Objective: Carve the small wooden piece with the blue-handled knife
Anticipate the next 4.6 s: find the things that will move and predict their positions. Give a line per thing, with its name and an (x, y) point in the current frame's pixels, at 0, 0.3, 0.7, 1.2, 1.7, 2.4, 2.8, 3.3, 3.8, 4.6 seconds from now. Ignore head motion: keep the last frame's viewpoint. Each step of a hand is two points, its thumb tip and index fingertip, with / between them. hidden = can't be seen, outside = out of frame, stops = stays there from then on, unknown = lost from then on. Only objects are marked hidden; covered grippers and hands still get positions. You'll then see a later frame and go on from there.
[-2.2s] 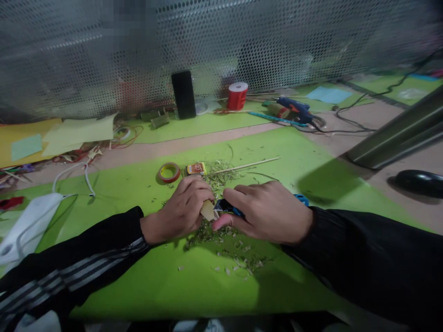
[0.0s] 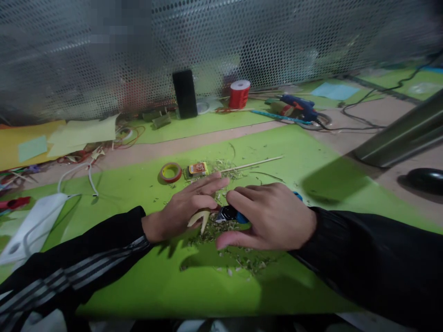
small notched wooden piece: (200, 218) (205, 218) (207, 217) (208, 212) (209, 210) (211, 211) (210, 206) (205, 208) (204, 214) (206, 216)
blue-handled utility knife: (239, 216) (238, 214) (235, 213) (234, 210) (236, 211) (235, 213) (239, 215) (238, 204) (238, 215) (232, 217)
left hand: (218, 222)/(220, 210) (224, 229)/(221, 206) (225, 234)/(221, 207) (222, 218)/(217, 205) (212, 207)/(215, 202) (211, 207)/(214, 202) (205, 201)/(212, 198) (215, 205)/(219, 199) (218, 212)/(218, 206) (214, 213)/(212, 210)
right hand: (217, 245)/(231, 207) (214, 238)/(227, 202) (211, 233)/(228, 201) (212, 222)/(234, 203) (214, 221)/(234, 204) (214, 219)/(234, 206) (216, 222)/(236, 209) (215, 223)/(227, 196) (214, 235)/(227, 207) (212, 228)/(225, 209)

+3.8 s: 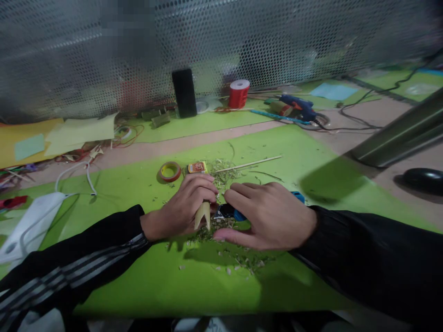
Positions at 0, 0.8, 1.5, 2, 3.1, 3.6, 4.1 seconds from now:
blue-handled utility knife: (237, 214) (231, 215) (236, 215) (230, 214) (231, 213) (239, 205) (238, 211)
left hand: (217, 211)/(217, 205) (213, 212)/(211, 208) (206, 207)/(208, 206) (202, 207)/(208, 205) (206, 206)/(207, 204) (213, 205)/(214, 204) (218, 212)/(214, 206)
right hand: (213, 234)/(226, 206) (212, 227)/(224, 208) (215, 221)/(231, 210) (214, 219)/(227, 210) (215, 219)/(230, 209) (218, 224)/(231, 200) (217, 231)/(228, 204)

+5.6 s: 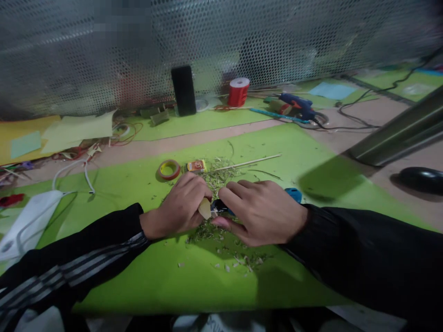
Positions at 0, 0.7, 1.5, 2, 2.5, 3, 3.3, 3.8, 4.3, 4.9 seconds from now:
small notched wooden piece: (205, 208) (207, 206) (206, 212) (201, 195) (204, 208) (202, 205) (202, 205) (202, 205) (202, 207) (206, 204)
blue-handled utility knife: (228, 208) (233, 208) (228, 214) (240, 207) hidden hidden hidden hidden hidden (262, 133)
left hand: (214, 204)/(209, 203) (209, 199)/(207, 200) (212, 207)/(209, 207) (196, 192)/(202, 194) (213, 212)/(207, 203) (215, 213)/(205, 203) (216, 213)/(206, 204) (216, 214)/(205, 205) (216, 213)/(205, 205) (214, 207)/(209, 203)
right hand: (212, 219)/(223, 203) (215, 212)/(231, 206) (213, 221)/(223, 209) (219, 212)/(237, 206) (296, 113)/(308, 116) (297, 125)/(303, 121) (297, 119)/(303, 115) (300, 109)/(314, 108) (304, 120)/(313, 116) (249, 137)/(258, 137)

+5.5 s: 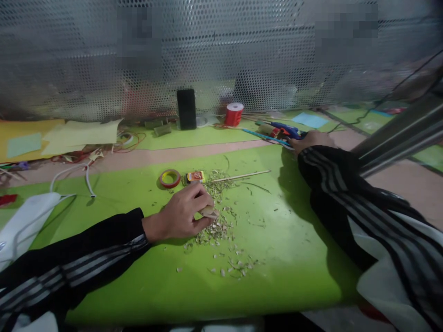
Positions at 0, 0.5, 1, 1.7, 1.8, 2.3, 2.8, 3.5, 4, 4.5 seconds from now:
small notched wooden piece: (208, 211) (207, 212) (207, 212) (208, 212) (208, 212) (207, 210) (202, 205) (202, 223) (200, 229) (201, 227)
blue-handled utility knife: (290, 140) (312, 133) hidden hidden hidden (304, 121) (237, 192) (227, 215) (225, 221) (224, 218)
left hand: (215, 214)/(208, 212) (214, 214)/(208, 212) (214, 213)/(209, 212) (215, 213)/(209, 212) (215, 214)/(209, 212) (217, 214)/(208, 209) (216, 211)/(206, 207) (217, 230)/(208, 214) (214, 230)/(205, 217) (217, 227)/(199, 221)

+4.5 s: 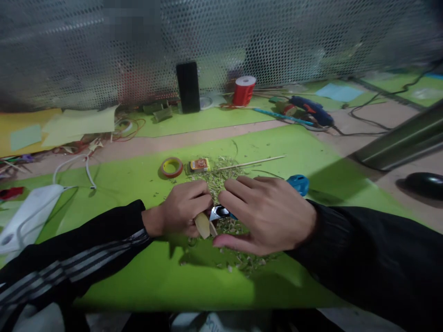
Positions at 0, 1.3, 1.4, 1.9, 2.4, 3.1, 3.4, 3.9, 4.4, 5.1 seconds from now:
small notched wooden piece: (204, 223) (207, 216) (207, 216) (207, 214) (208, 214) stops
blue-handled utility knife: (230, 214) (228, 207) (228, 208) (227, 207) (229, 208) (230, 209) (231, 208) (227, 203) (228, 208) (228, 209)
left hand: (223, 224)/(201, 216) (222, 217)/(202, 211) (221, 217)/(202, 212) (218, 214)/(203, 210) (217, 211)/(203, 210) (216, 209)/(204, 209) stops
right hand: (210, 240)/(223, 205) (212, 226)/(226, 202) (212, 227)/(226, 203) (210, 224)/(226, 202) (213, 219)/(231, 204) (217, 216)/(233, 205) (217, 218)/(234, 203) (213, 218)/(229, 199) (218, 215)/(233, 204) (215, 222)/(228, 205)

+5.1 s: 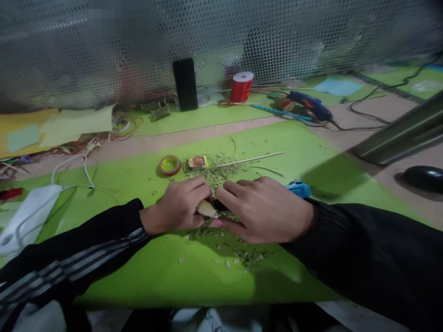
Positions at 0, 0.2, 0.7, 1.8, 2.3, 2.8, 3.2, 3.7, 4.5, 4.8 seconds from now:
small notched wooden piece: (206, 208) (206, 209) (206, 208) (206, 206) (206, 212) (208, 210) (211, 198) (203, 182) (204, 205) (205, 213)
blue-handled utility knife: (224, 206) (226, 208) (232, 211) (238, 209) (238, 202) (238, 203) (239, 194) (253, 171) (242, 211) (238, 214)
left hand: (212, 204)/(202, 204) (210, 204)/(202, 204) (211, 201)/(202, 204) (211, 197)/(202, 201) (217, 205)/(210, 204) (216, 206)/(211, 202) (214, 207)/(214, 192) (211, 192)/(208, 174) (214, 209)/(208, 205) (217, 220)/(206, 212)
right hand: (211, 219)/(224, 201) (211, 218)/(224, 202) (215, 217)/(233, 205) (221, 215)/(241, 203) (239, 198)/(240, 196) (240, 199)/(239, 198) (237, 194)/(239, 189) (232, 181)/(240, 166) (232, 211)/(234, 208) (228, 216)/(227, 212)

